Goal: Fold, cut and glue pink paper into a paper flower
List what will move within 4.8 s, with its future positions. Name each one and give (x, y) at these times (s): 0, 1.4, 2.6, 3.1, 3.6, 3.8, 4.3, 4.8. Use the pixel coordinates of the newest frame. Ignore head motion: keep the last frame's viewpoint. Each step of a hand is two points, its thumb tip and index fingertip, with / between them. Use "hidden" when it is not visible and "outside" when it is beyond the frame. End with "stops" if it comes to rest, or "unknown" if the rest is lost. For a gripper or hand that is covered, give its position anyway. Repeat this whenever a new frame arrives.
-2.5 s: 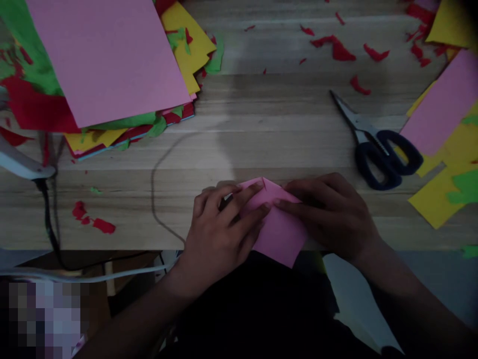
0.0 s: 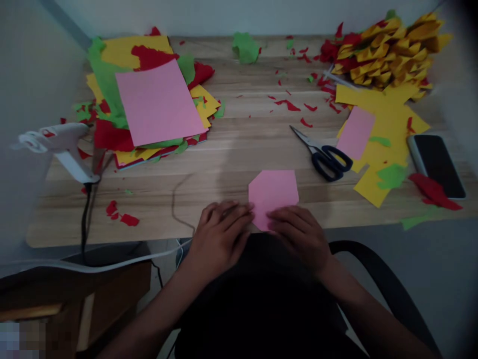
folded pink paper: (270, 197) (265, 192) (260, 196) (259, 194) (257, 198) (258, 197) (260, 198) (265, 219)
left hand: (245, 230)/(254, 217) (238, 234)/(249, 219) (247, 223)/(244, 227) (250, 231)/(257, 221) (251, 255)/(259, 234) (251, 252)/(260, 233) (251, 244)/(265, 226) (251, 221)/(252, 221)
right hand: (273, 228)/(269, 227) (267, 209)/(272, 213) (263, 212)/(268, 219) (262, 211)/(268, 219) (261, 212)/(265, 214) (261, 213)/(266, 215) (284, 212)/(291, 201) (261, 192)/(259, 191)

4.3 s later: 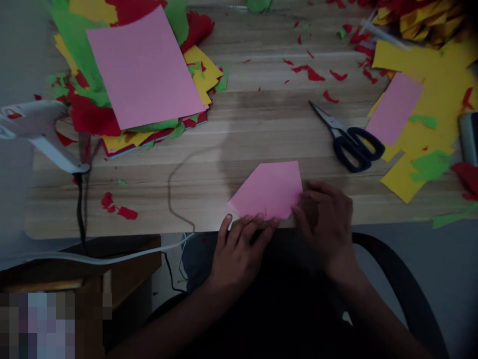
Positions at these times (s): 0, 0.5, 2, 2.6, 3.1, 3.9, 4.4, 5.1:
folded pink paper: (268, 191) (274, 215) (270, 217) (271, 217) (271, 218) (272, 222) stops
left hand: (256, 239)/(274, 222) (259, 218)/(259, 217) (251, 210)/(258, 190) (248, 209)/(254, 190) (249, 210)/(253, 190) (250, 211)/(251, 193) (250, 219)/(260, 202) (254, 224)/(258, 200)
right hand: (296, 207)/(305, 197) (270, 185)/(267, 183) (279, 198)/(263, 195) (281, 201)/(267, 199) (281, 201)/(267, 200) (280, 206)/(266, 203) (280, 211)/(272, 204) (274, 213)/(257, 202)

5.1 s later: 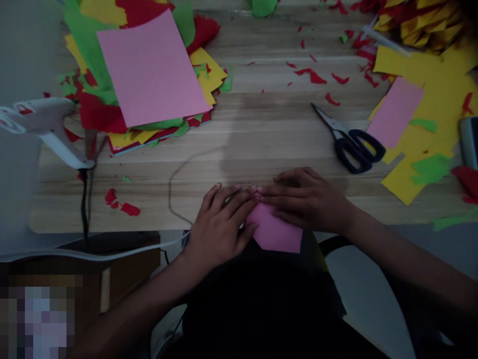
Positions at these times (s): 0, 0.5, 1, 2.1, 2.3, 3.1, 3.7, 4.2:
folded pink paper: (272, 222) (278, 216) (279, 195) hidden hidden hidden hidden hidden
left hand: (255, 222)/(259, 199) (253, 226)/(258, 203) (241, 231)/(240, 206) unknown
right hand: (275, 212)/(259, 201) (310, 213)/(299, 193) (259, 226)/(251, 193) unknown

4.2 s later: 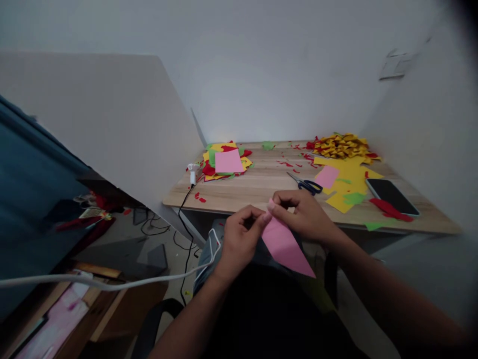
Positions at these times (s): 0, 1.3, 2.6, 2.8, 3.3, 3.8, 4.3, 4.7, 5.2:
folded pink paper: (283, 243) (294, 247) (323, 257) (315, 253) (273, 233) (249, 207) (259, 210) (261, 204) (262, 199)
left hand: (270, 214)/(268, 226) (286, 214)/(283, 218) (325, 224)/(306, 225) (312, 207)/(285, 221) (258, 199)/(250, 213) (234, 195)/(236, 206) (249, 201)/(252, 213) (254, 198)/(247, 184) (249, 205)/(257, 201)
right hand: (268, 206)/(286, 217) (282, 226)/(304, 236) (311, 235)/(327, 252) (304, 237)/(316, 251) (271, 225)/(288, 236) (274, 218)/(289, 232) (262, 220)/(271, 228) (268, 213)/(277, 220) (272, 200)/(275, 204)

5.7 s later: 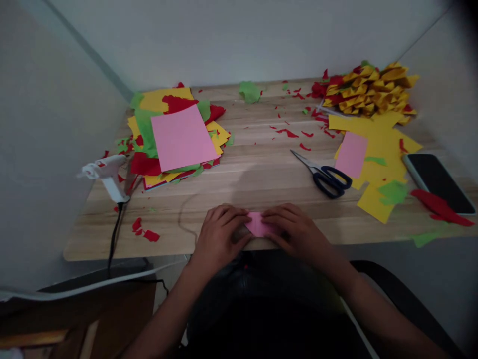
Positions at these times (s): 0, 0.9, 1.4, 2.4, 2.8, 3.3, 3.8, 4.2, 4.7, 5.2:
folded pink paper: (258, 223) (261, 224) (270, 231) (274, 215) (276, 212) (276, 224) (276, 233) (274, 234) (265, 219) (262, 213)
left hand: (252, 236)/(251, 220) (239, 241)/(246, 233) (253, 219)/(245, 203) (237, 222)/(245, 216) (249, 240)/(257, 228) (252, 253)/(261, 243) (264, 232)/(255, 218) (269, 229)/(262, 219) (246, 229)/(256, 235) (255, 244)/(260, 235)
right hand: (267, 234)/(261, 223) (268, 240)/(254, 234) (273, 207)/(274, 216) (282, 238)/(275, 240) (275, 243)/(268, 236) (281, 249)/(270, 245) (289, 226)/(293, 231) (281, 222)/(284, 228) (287, 230)/(278, 228) (269, 249)/(263, 230)

